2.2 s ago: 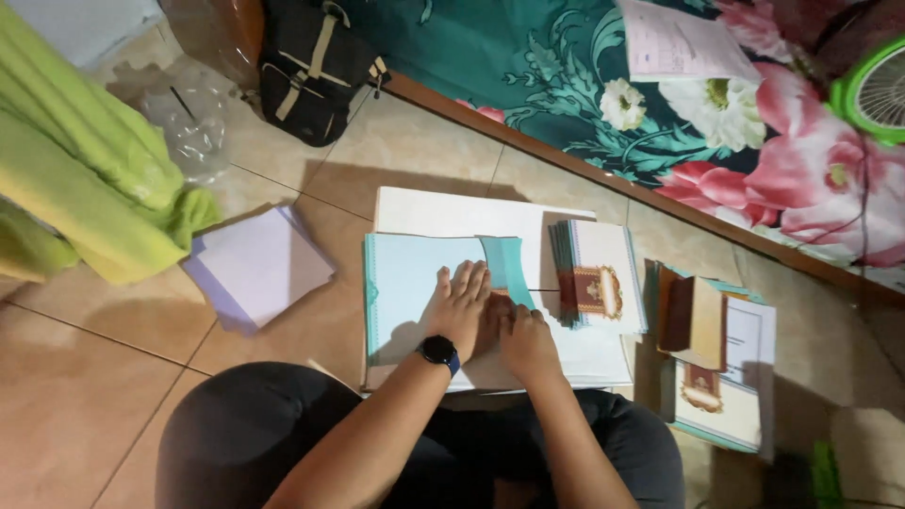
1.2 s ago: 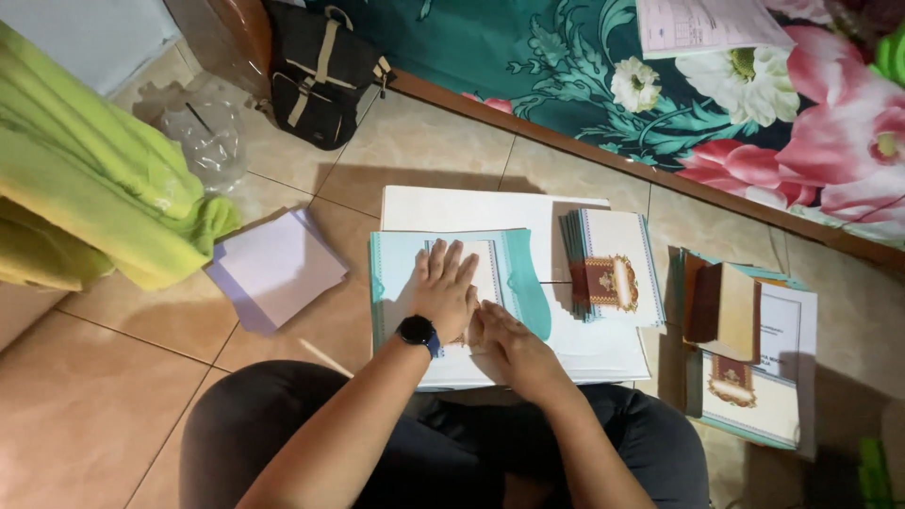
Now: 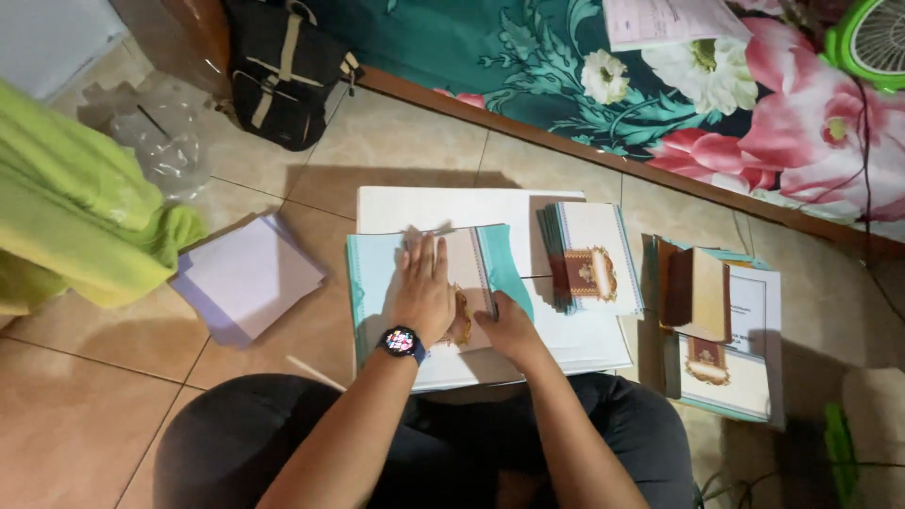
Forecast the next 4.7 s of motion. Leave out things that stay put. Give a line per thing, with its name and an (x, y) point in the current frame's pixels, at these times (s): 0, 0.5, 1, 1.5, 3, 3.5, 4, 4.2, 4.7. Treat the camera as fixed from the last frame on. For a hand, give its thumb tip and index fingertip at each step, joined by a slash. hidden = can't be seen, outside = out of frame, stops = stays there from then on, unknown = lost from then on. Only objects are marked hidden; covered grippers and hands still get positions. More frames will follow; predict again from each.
teal and cream invitation card: (454, 288) (609, 260) stops
teal and cream invitation card: (379, 290) (379, 290) (379, 290) (444, 291) (425, 284) (425, 281) (437, 285) (458, 283) (467, 284)
left hand: (446, 284)/(441, 240) (604, 276)/(572, 244) (545, 283)/(549, 248) (489, 315)/(486, 276) (476, 298)/(469, 265) (475, 298)/(464, 263) (492, 283)/(484, 255) (527, 265)/(500, 266) (470, 287)/(463, 233)
right hand: (472, 315)/(490, 300) (638, 286)/(648, 273) (635, 273)/(631, 263) (503, 314)/(529, 289) (492, 274)/(480, 244) (512, 357)/(502, 322) (507, 307)/(513, 293) (518, 308)/(514, 285) (493, 326)/(490, 288)

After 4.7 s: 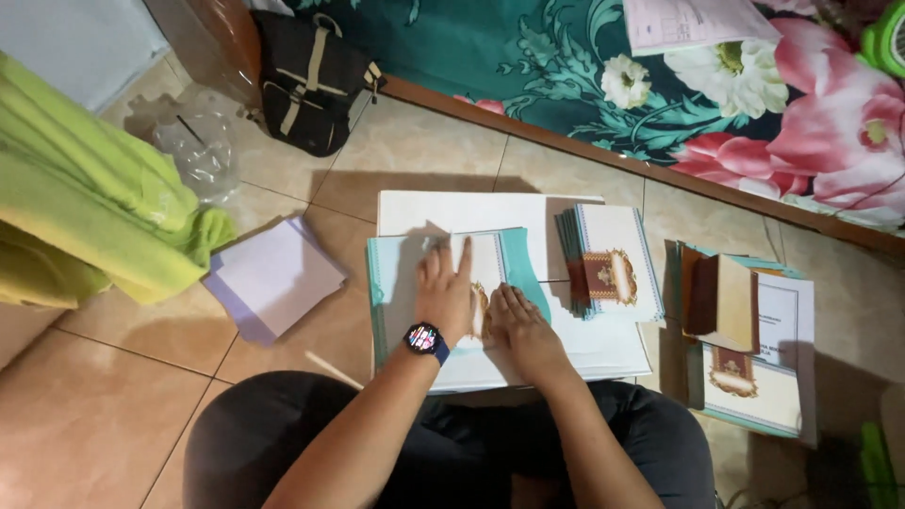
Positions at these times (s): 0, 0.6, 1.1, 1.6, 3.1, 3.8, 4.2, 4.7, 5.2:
teal and cream invitation card: (470, 288) (457, 286) (462, 291) (537, 254) (608, 264) stops
teal and cream invitation card: hidden hidden hidden (421, 295) (437, 293) (434, 293) (438, 290) (435, 292) (446, 293)
left hand: (474, 292)/(466, 238) (463, 280)/(451, 250) (461, 281)/(445, 240) (494, 276)/(457, 234) (503, 316)/(499, 280) (489, 298)/(497, 255) (484, 303)/(482, 280) (488, 308)/(484, 276) (501, 292)/(505, 263)
right hand: (498, 330)/(495, 293) (474, 280)/(486, 243) (497, 311)/(520, 295) (558, 292)/(567, 285) (523, 297)/(524, 287) (505, 307)/(503, 308) (498, 270)/(490, 234) (512, 339)/(510, 321) (521, 299)/(524, 283)

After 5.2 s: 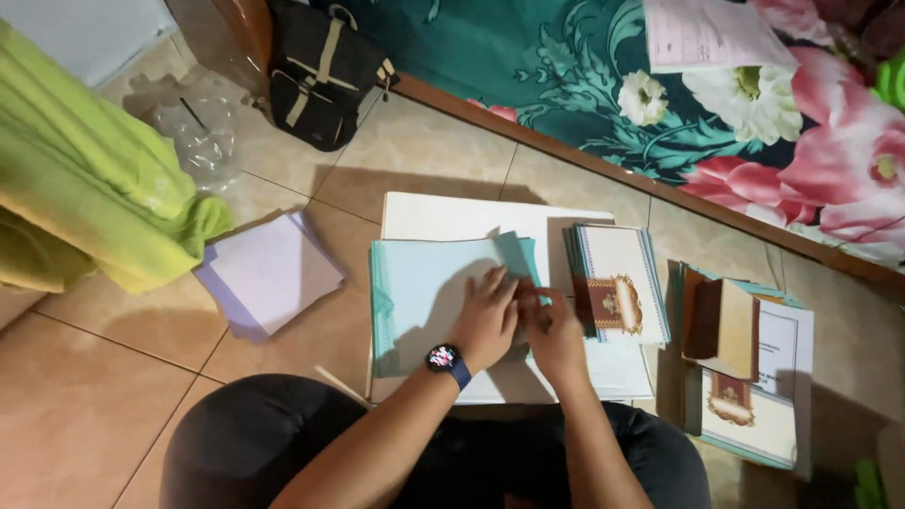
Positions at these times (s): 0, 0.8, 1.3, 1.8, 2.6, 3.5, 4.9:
teal and cream invitation card: (455, 301) (461, 308) (453, 305) (454, 310) (621, 273) stops
teal and cream invitation card: hidden (407, 289) (407, 289) (407, 289) (407, 289) (457, 293) (451, 296)
left hand: (511, 303)/(517, 274) (479, 296)/(476, 261) (464, 290)/(466, 254) (464, 291)/(460, 260) (606, 281)/(579, 251) (506, 320)/(496, 284) (491, 322)/(499, 291)
right hand: (530, 311)/(533, 295) (485, 347)/(484, 305) (470, 317)/(477, 278) (482, 333)/(502, 323) (654, 295)/(662, 279) (521, 320)/(556, 301) (541, 310)/(539, 294)

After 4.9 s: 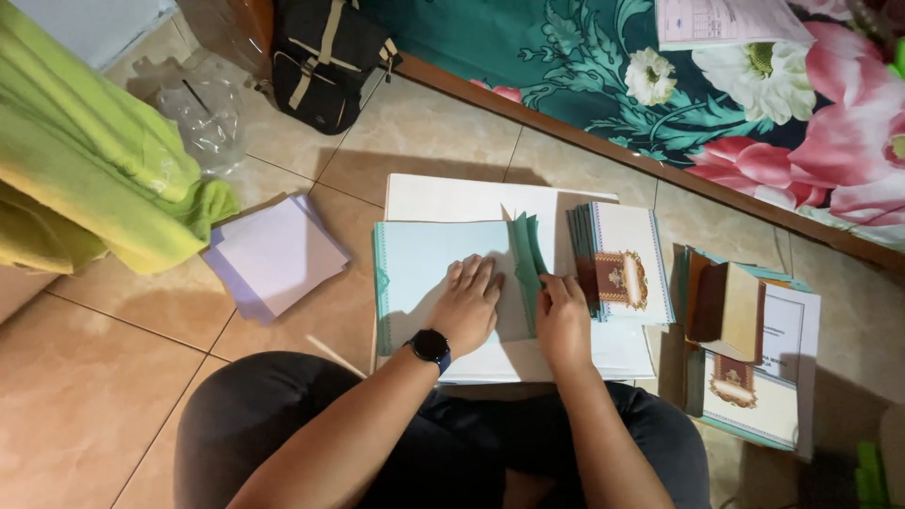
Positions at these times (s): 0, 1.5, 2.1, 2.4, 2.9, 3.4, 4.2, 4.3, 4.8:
teal and cream invitation card: (455, 284) (461, 280) (463, 278) (462, 285) (478, 267) (473, 269) (463, 274) stops
left hand: (492, 307)/(500, 276) (501, 310)/(501, 285) (492, 308)/(496, 275) (483, 317)/(496, 287) (515, 274)/(507, 257) (446, 275)/(437, 255) (471, 276)/(463, 240) (469, 275)/(462, 240) (465, 276)/(458, 235)
right hand: (542, 294)/(540, 279) (511, 295)/(506, 267) (514, 343)/(518, 307) (501, 304)/(522, 303) (540, 296)/(542, 283) (483, 328)/(498, 287) (475, 262)/(476, 220) (481, 291)/(482, 249) (486, 304)/(505, 299)

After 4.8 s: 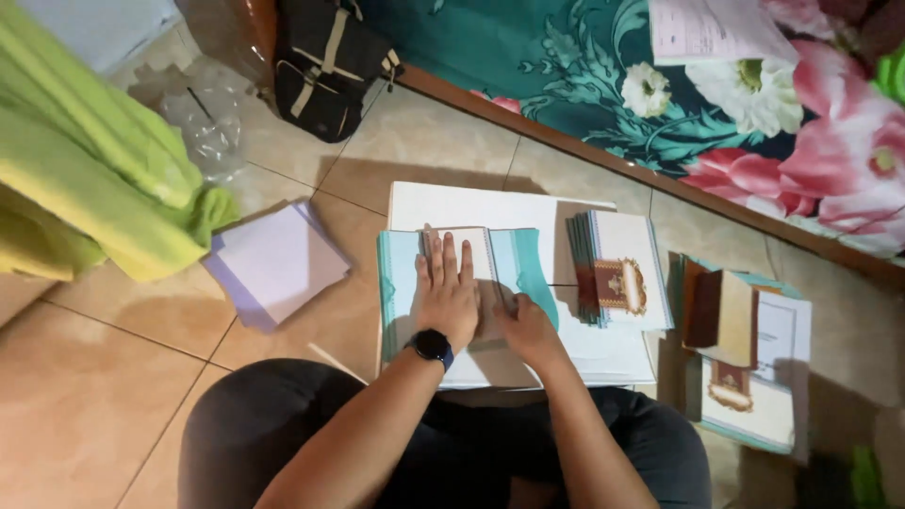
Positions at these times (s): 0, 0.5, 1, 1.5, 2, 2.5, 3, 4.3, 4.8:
teal and cream invitation card: (464, 284) (640, 257) (641, 268) (637, 274) stops
teal and cream invitation card: (403, 283) (403, 283) (403, 283) (469, 294) (476, 291) (468, 295) stops
left hand: (474, 283)/(466, 243) (595, 284)/(559, 251) (609, 304)/(586, 252) (514, 326)/(522, 289) (520, 315)/(532, 282) (516, 310)/(511, 277) (507, 310)/(509, 273) (517, 331)/(513, 290) (511, 310)/(508, 287)
right hand: (493, 311)/(510, 306) (671, 291)/(690, 279) (678, 285)/(710, 268) (534, 313)/(566, 290) (530, 310)/(532, 301) (525, 299)/(527, 267) (533, 304)/(547, 272) (542, 319)/(532, 295) (514, 306)/(520, 269)

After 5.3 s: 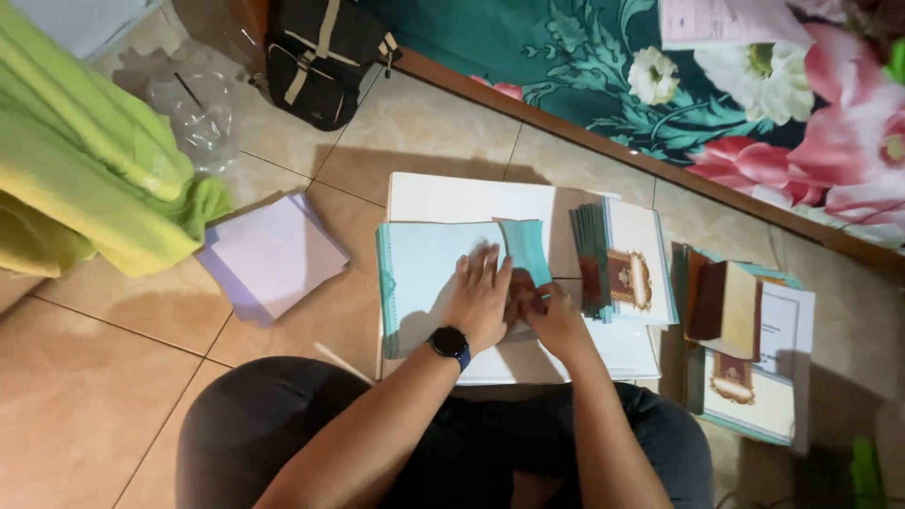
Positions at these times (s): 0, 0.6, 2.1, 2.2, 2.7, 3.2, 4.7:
teal and cream invitation card: (461, 286) (489, 289) (468, 279) (465, 282) (669, 251) (645, 255) (623, 254)
teal and cream invitation card: hidden (405, 286) (405, 286) (405, 286) (405, 286) (405, 286) (459, 279)
left hand: (498, 317)/(506, 259) (491, 248)/(493, 216) (471, 281)/(472, 247) (478, 285)/(469, 243) (631, 265)/(609, 223) (604, 292)/(592, 234) (504, 302)/(499, 268)
right hand: (526, 310)/(537, 296) (520, 320)/(515, 296) (494, 313)/(526, 295) (495, 310)/(516, 297) (695, 289)/(710, 267) (671, 280)/(689, 270) (513, 304)/(508, 268)

